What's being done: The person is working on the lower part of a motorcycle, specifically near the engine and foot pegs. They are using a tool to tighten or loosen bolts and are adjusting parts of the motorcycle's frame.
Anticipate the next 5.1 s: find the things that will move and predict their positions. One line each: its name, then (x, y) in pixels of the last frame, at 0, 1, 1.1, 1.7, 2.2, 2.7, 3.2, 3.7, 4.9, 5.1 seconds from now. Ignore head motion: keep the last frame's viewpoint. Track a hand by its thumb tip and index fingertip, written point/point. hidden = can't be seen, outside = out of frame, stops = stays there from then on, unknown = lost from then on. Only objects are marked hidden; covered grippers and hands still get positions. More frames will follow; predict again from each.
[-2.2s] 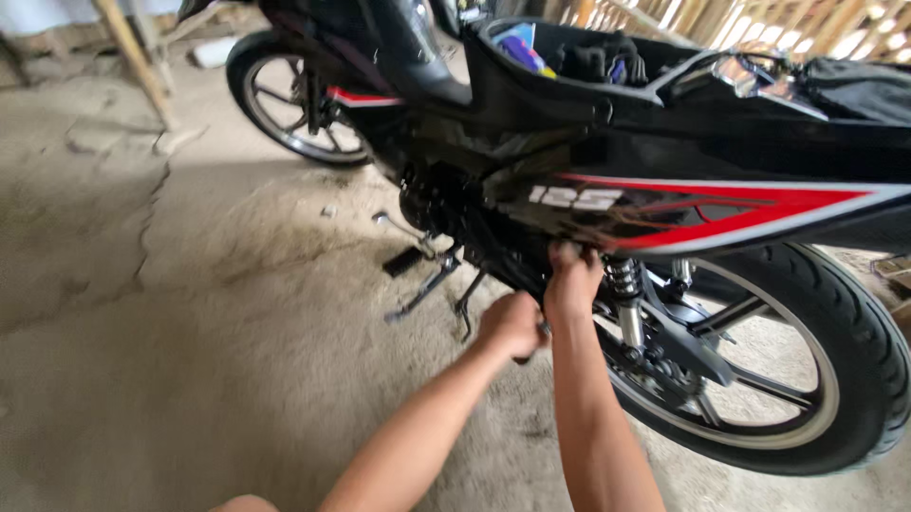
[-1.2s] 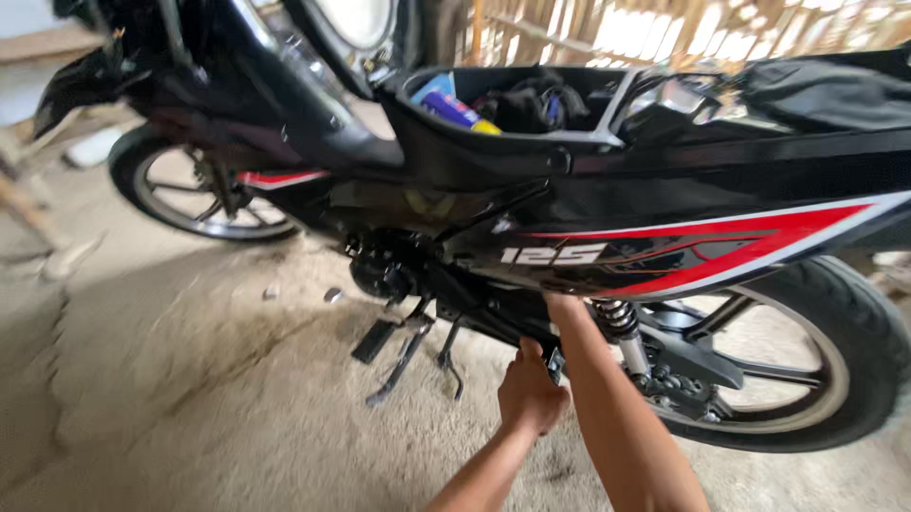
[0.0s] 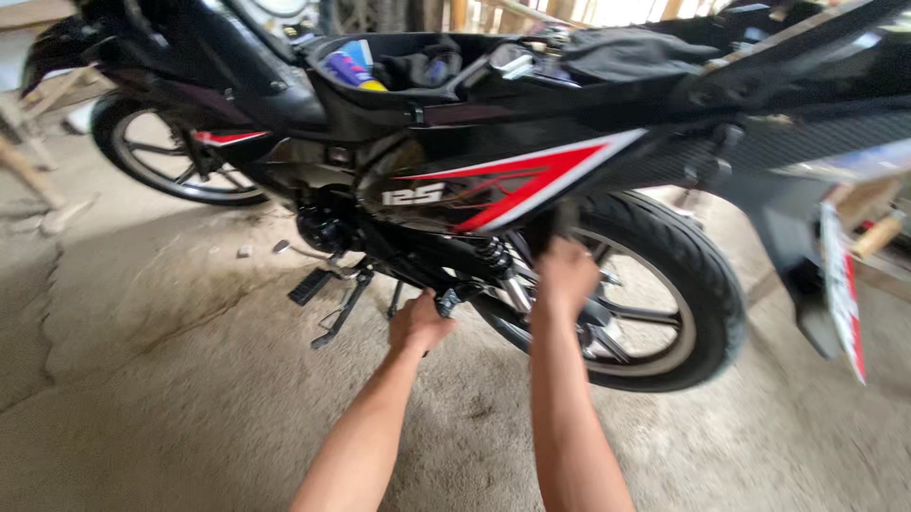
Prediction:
dirty dark sponge: (565, 222) (525, 246) (521, 248) (513, 257) (460, 248) (511, 280) (542, 279) (579, 278) (541, 320) (573, 321)
right hand: (557, 242)/(554, 243) (509, 229)/(508, 217) (528, 259)/(523, 245) (509, 269)/(512, 260) (450, 274)/(452, 266) (527, 265)/(519, 272) (505, 234)/(495, 230) (584, 316)/(589, 289) (533, 363)/(543, 333) (567, 350)/(572, 330)

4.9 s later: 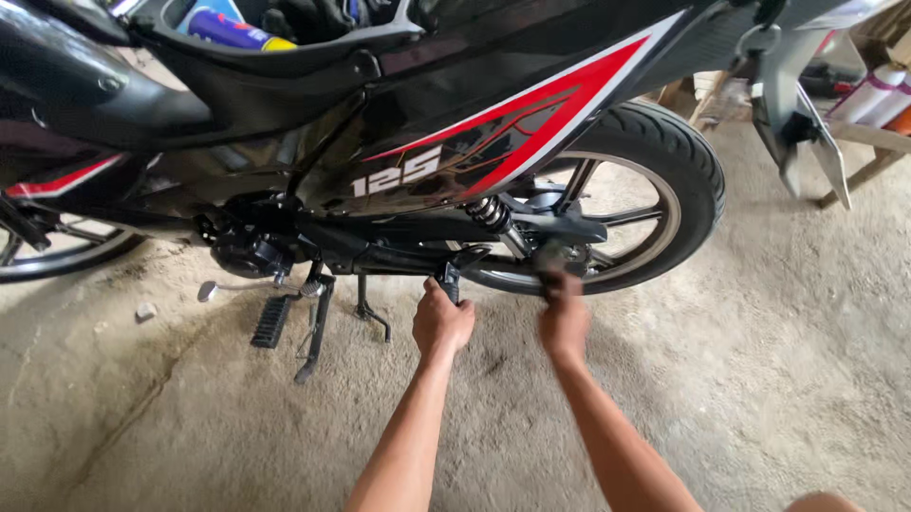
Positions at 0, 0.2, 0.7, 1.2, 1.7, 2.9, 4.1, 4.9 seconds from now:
dirty dark sponge: (552, 265) (598, 256) (576, 221) (608, 238) (500, 204) (579, 230) hidden (373, 242)
left hand: (467, 304)/(433, 287) (468, 304)/(434, 289) (465, 305)/(435, 287) (466, 309)/(439, 293) (463, 308)/(434, 291) (453, 313)/(414, 283) (467, 311)/(433, 290) (466, 325)/(438, 291)
right hand: (559, 308)/(559, 276) (600, 285)/(601, 264) (586, 244)/(567, 211) (625, 252)/(607, 229) (502, 225)/(481, 210) (597, 230)/(586, 223) (434, 242)/(440, 246) (384, 264)/(377, 245)

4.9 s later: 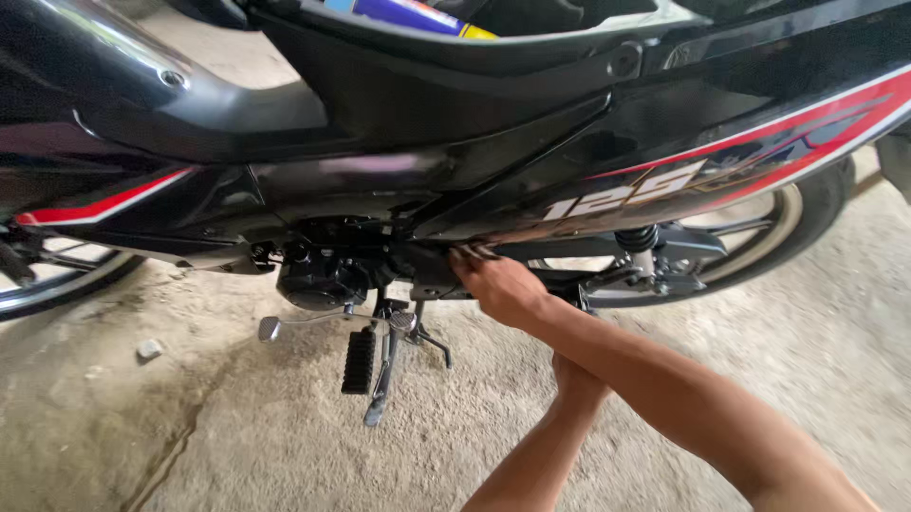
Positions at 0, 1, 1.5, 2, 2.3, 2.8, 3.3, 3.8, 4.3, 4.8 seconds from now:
dirty dark sponge: (467, 255) (527, 245) (470, 235) (479, 245) (551, 238) (678, 225) (754, 239) (648, 249) (655, 251) (658, 277)
left hand: (611, 340)/(562, 304) (616, 324)/(577, 294) (612, 311)/(567, 287) (619, 318)/(559, 294) (611, 322)/(555, 291) (600, 328)/(556, 303) (595, 333)/(557, 308) stops
right hand: (485, 279)/(468, 258) (526, 264)/(522, 256) (501, 253)/(467, 246) (507, 267)/(471, 250) (574, 266)/(556, 254) (680, 242)/(666, 224) (767, 249)/(768, 245) (650, 266)/(652, 239) (632, 275)/(639, 255) (661, 302)/(655, 279)

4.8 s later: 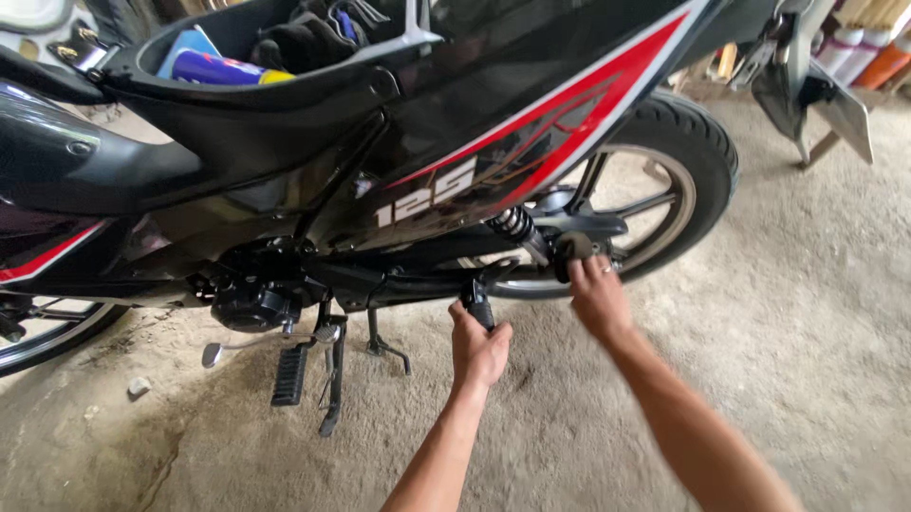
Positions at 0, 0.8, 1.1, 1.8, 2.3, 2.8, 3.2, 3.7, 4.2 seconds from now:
dirty dark sponge: (572, 253) (581, 258) (621, 247) (529, 280) (477, 286) (423, 293) (538, 282) (538, 268) (514, 272)
left hand: (501, 318)/(467, 294) (502, 315)/(470, 295) (499, 307)/(466, 289) (502, 315)/(472, 299) (499, 317)/(470, 299) (494, 306)/(448, 280) (511, 317)/(484, 295) (507, 310)/(476, 293) (506, 314)/(474, 294)
right hand: (580, 278)/(570, 256) (588, 296)/(571, 283) (622, 266)/(629, 246) (544, 275)/(543, 271) (490, 281)/(494, 276) (463, 309)/(462, 300) (548, 287)/(546, 279) (548, 300)/(546, 285) (523, 292)/(515, 276)

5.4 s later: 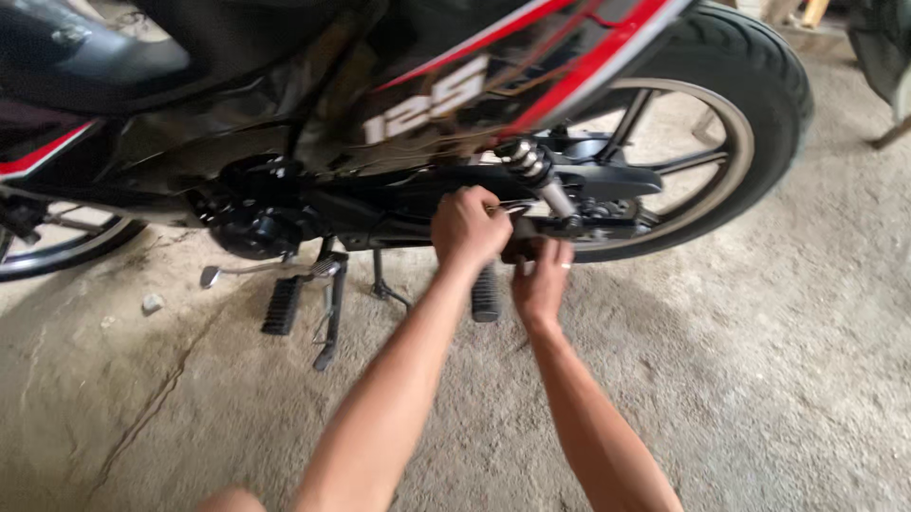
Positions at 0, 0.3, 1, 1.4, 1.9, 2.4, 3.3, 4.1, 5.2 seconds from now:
dirty dark sponge: (524, 242) (505, 241) (470, 241) (435, 250) (451, 256) (447, 247) hidden hidden hidden
left hand: (496, 214)/(493, 211) (460, 208)/(469, 202) (454, 210)/(457, 207) (402, 245)/(404, 237) (436, 254)/(440, 243) (437, 249)/(443, 240) (427, 240)/(425, 230) (449, 255)/(431, 225) (514, 258)/(517, 257)
right hand: (523, 260)/(538, 238) (507, 249)/(518, 240) (497, 240)/(475, 235) (505, 229)/(469, 226) (561, 241)/(545, 246) (412, 230)/(425, 213) (407, 234)/(413, 202) (401, 237)/(414, 203) (424, 248)/(447, 209)

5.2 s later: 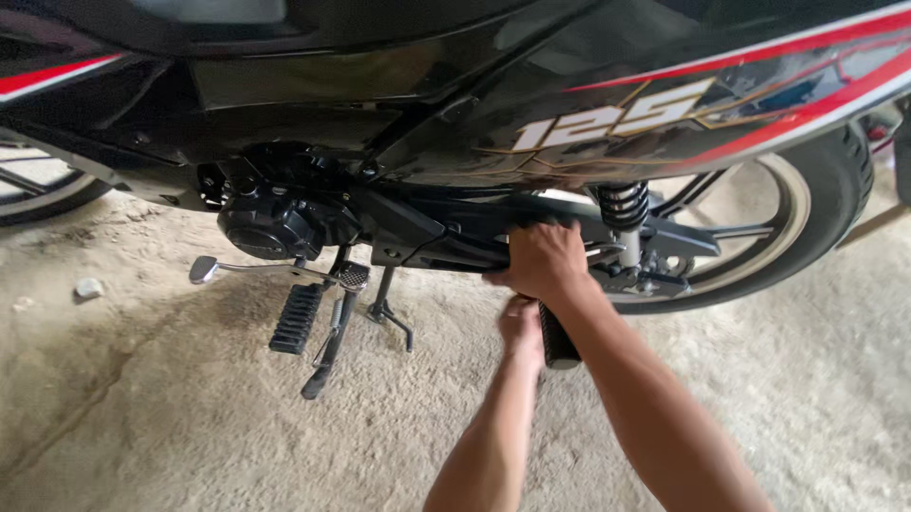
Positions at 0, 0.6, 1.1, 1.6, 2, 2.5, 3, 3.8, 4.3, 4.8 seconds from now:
dirty dark sponge: hidden (482, 294) (579, 290) (564, 279) (613, 314) (636, 316) (627, 317) (604, 314) (632, 231) hidden
left hand: (534, 293)/(535, 293) (447, 305)/(452, 281) (472, 269)/(476, 267) (625, 345)/(623, 347) (609, 334)/(609, 334) (613, 321)/(599, 309) (626, 309)/(604, 279) (593, 305)/(589, 277) (596, 295)/(593, 294) (595, 295)/(592, 295)
right hand: (480, 272)/(507, 234) (491, 310)/(482, 306) (596, 294)/(585, 284) (555, 306)/(555, 287) (635, 341)/(632, 311) (623, 339)/(644, 333) (608, 342)/(628, 331) (623, 335)/(610, 313) (620, 270)/(642, 223) (624, 198)/(608, 184)

